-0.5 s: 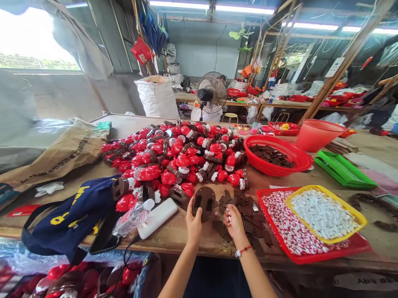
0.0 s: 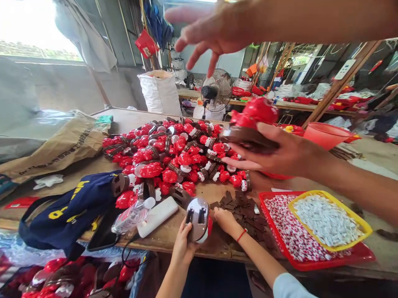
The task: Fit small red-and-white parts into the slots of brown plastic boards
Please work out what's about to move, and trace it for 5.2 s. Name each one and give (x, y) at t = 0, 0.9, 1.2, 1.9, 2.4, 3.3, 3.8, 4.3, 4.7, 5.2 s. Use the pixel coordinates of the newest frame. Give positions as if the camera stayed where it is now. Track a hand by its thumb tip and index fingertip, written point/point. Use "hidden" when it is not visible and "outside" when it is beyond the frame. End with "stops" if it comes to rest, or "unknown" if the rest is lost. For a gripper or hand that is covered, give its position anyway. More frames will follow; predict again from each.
red toy with brown slotted base: (198, 220) (208, 229) (213, 227) (221, 223) (220, 222) (223, 225) (221, 223) (218, 227) (221, 223) (211, 217)
handful of small red-and-white parts: (228, 213) (225, 204) (232, 204) (234, 207) (239, 211) (235, 215) (236, 214) (220, 213) (234, 209) hidden
left hand: (193, 223)/(189, 214) (204, 231)/(196, 219) (210, 230)/(201, 217) (221, 228)/(210, 214) (217, 228)/(208, 216) (222, 229)/(211, 216) (221, 229)/(210, 216) (223, 231)/(213, 217) (221, 228)/(211, 216) (207, 217)/(200, 208)
right hand: (217, 215)/(215, 215) (226, 201)/(223, 202) (232, 200)/(230, 202) (237, 200)/(234, 203) (241, 202)/(239, 206) (236, 207)/(234, 211) (235, 207)/(235, 212) (220, 210)/(219, 213) (234, 203)/(234, 210) (276, 200)/(275, 198)

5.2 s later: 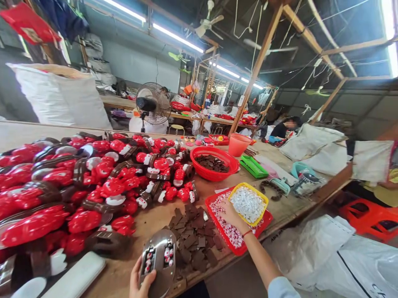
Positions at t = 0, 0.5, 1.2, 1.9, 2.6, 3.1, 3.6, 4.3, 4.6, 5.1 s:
red toy with brown slotted base: (159, 262) (165, 272) (174, 291) (169, 296) (158, 294) outside outside (157, 297) (152, 296) (160, 291)
small brown cover plate: hidden hidden hidden hidden hidden (177, 226) (150, 288) (148, 289) (142, 291) (150, 289)
small brown cover plate: hidden hidden hidden hidden hidden hidden hidden hidden (182, 229) (179, 245)
right hand: (221, 207)/(220, 206) (241, 198)/(238, 199) (170, 271)/(165, 284) (164, 268)/(165, 276) (180, 220)/(181, 218) (177, 224)/(175, 227) (155, 270)/(150, 282) (166, 237)/(164, 239) (186, 227)/(184, 227) (181, 240)/(178, 234)

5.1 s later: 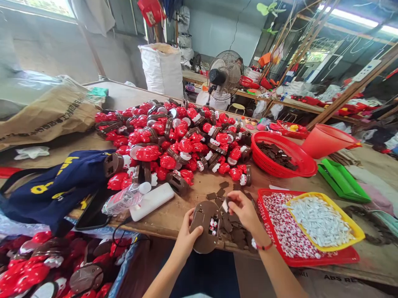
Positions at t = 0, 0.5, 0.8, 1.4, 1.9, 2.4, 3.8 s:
red toy with brown slotted base: (206, 227) (208, 231) (208, 233) (205, 238) (208, 230) (203, 218) (213, 228)
small brown cover plate: (199, 220) (201, 224) (201, 226) (197, 232) (201, 223) (196, 213) (206, 222)
small brown cover plate: (225, 205) (217, 231) (216, 232) (214, 237) (217, 230) (241, 222) (230, 222)
left hand: (202, 225)/(196, 209) (203, 229)/(197, 214) (203, 232)/(197, 215) (198, 238)/(192, 222) (203, 230)/(197, 213) (199, 220)/(194, 205) (206, 226)/(203, 211)
right hand: (228, 203)/(226, 197) (220, 222)/(216, 217) (214, 221)/(215, 211) (208, 226)/(210, 215) (219, 223)/(219, 221) (250, 215)/(251, 216) (236, 217)/(236, 217)

